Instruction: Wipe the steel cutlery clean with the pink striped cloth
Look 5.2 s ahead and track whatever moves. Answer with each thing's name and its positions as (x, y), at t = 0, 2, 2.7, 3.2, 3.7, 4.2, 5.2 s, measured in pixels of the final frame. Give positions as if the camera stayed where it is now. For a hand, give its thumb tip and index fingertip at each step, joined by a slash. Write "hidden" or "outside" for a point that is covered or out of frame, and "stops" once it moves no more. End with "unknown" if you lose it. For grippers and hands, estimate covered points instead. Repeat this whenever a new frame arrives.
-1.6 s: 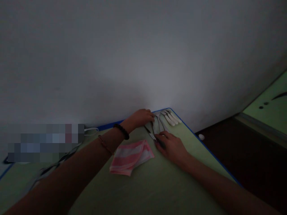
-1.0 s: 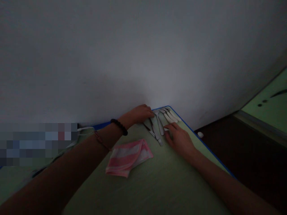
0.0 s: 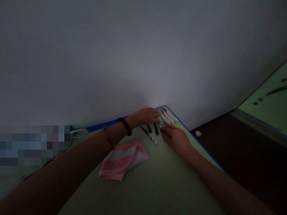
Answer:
pink striped cloth: (123, 160) (123, 160) (123, 160) (123, 160) (123, 160) (123, 160) (92, 163)
slender steel spoon: (146, 132) (146, 132) (146, 132) (146, 132) (142, 129) (144, 127) (138, 131)
long steel spoon: (151, 133) (151, 133) (149, 126) (152, 127) (152, 129) stops
left hand: (155, 122)/(156, 123) (152, 116)/(157, 117) (143, 117)/(148, 120) (147, 117)/(149, 119) (135, 124)/(138, 123) (138, 119)/(141, 119) (43, 194)/(28, 202)
right hand: (164, 133)/(160, 129) (163, 132)/(161, 127) (152, 139)/(149, 134) (158, 137)/(155, 131) (151, 143)/(148, 139) (149, 145)/(146, 135) (106, 165)/(106, 156)

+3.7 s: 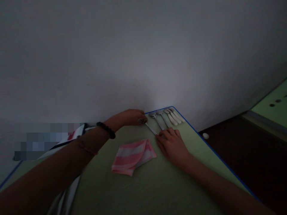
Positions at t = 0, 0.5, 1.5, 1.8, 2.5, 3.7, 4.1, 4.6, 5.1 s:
pink striped cloth: (133, 156) (133, 156) (112, 153) (114, 152) (124, 154) (129, 131) (126, 137) (122, 145) (118, 154)
steel spoon with squared bowl: hidden hidden hidden (39, 195) (34, 210) (102, 158) (106, 156) (114, 156) (112, 162)
left hand: (143, 124)/(146, 123) (145, 119)/(149, 118) (65, 181)/(54, 187) (51, 194)/(32, 208) (24, 212)/outside (102, 169)/(107, 167) (101, 167)/(110, 165) (107, 172)/(115, 166) (112, 174)/(115, 185)
right hand: (159, 141)/(156, 138) (156, 143)/(154, 134) (117, 160)/(117, 152) (119, 159)/(119, 152) (127, 143)/(129, 141) (137, 131)/(133, 131) (142, 128)/(126, 132) unknown

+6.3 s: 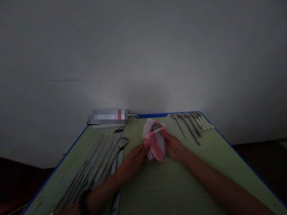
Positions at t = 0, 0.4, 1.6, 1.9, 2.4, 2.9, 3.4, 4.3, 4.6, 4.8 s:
pink striped cloth: (154, 139) (154, 137) (155, 138) (159, 136) (160, 134) (165, 134) (161, 132) (160, 133) (162, 134) (159, 138)
steel spoon with squared bowl: (150, 142) hidden (154, 142) (159, 148) (158, 145) (160, 145) (158, 141) (158, 144) (161, 147) (160, 142)
right hand: (160, 133)/(155, 133) (157, 140)/(155, 134) (158, 136)/(157, 133) (164, 128)/(159, 131) (161, 134)/(161, 128) (171, 123)/(163, 125) (163, 133)/(163, 127) (163, 130)/(161, 128) (167, 125)/(161, 128) (162, 130)/(157, 134)

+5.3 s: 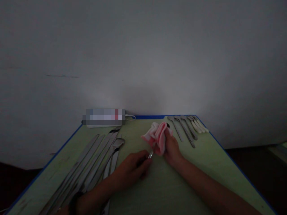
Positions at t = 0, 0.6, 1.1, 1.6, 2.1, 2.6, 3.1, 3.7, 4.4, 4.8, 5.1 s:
steel spoon with squared bowl: (156, 146) (155, 147) (156, 142) (155, 146) (154, 145) (154, 146) (154, 146) (154, 149) (154, 153) (154, 147) (154, 153)
left hand: (152, 161)/(148, 171) (150, 158)/(151, 169) (151, 161)/(146, 173) (152, 163)/(150, 170) (150, 161)/(151, 151) (151, 163)/(155, 158) (150, 165)/(153, 167) (150, 167)/(153, 170) (153, 176)/(156, 175) (151, 164)/(154, 164) (153, 172)/(154, 175)
right hand: (166, 129)/(159, 134) (163, 128)/(160, 127) (156, 135)/(154, 135) (161, 129)/(158, 128) (159, 134)/(158, 133) (157, 135)/(156, 135) stops

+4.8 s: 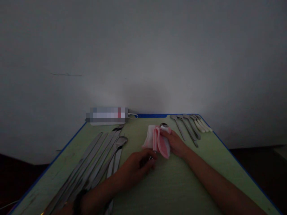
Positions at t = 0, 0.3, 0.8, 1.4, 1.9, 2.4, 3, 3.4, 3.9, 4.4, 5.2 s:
pink striped cloth: (157, 140) (157, 140) (158, 140) (165, 137) (165, 139) (165, 140) (166, 141) (166, 141) (166, 142) (166, 142) hidden
steel spoon with squared bowl: (157, 145) (157, 151) (156, 149) (159, 136) (159, 137) (159, 143) (156, 136) (153, 134) (157, 141) (157, 138) (149, 131)
left hand: (153, 162)/(156, 163) (156, 170)/(157, 173) (155, 166)/(156, 168) (145, 148)/(149, 149) (149, 153)/(153, 155) (151, 163)/(156, 165) (146, 148)/(150, 138) (143, 148)/(149, 137) (149, 154)/(155, 144) (146, 151)/(152, 151) (144, 150)/(150, 152)
right hand: (160, 131)/(158, 132) (160, 132)/(157, 132) (161, 130)/(158, 131) (177, 122)/(163, 125) (173, 125)/(165, 126) (176, 123)/(157, 127) (173, 123)/(156, 129) (172, 124)/(156, 130) stops

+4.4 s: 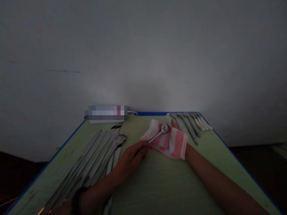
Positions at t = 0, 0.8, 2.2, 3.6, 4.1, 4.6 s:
steel spoon with squared bowl: (157, 136) (149, 129) (156, 140) (159, 139) (159, 145) (160, 147)
left hand: (145, 149)/(152, 149) (144, 148)/(150, 150) (156, 169)/(159, 166) (149, 155)/(155, 155) (154, 166)/(160, 151) (159, 179)/(167, 164)

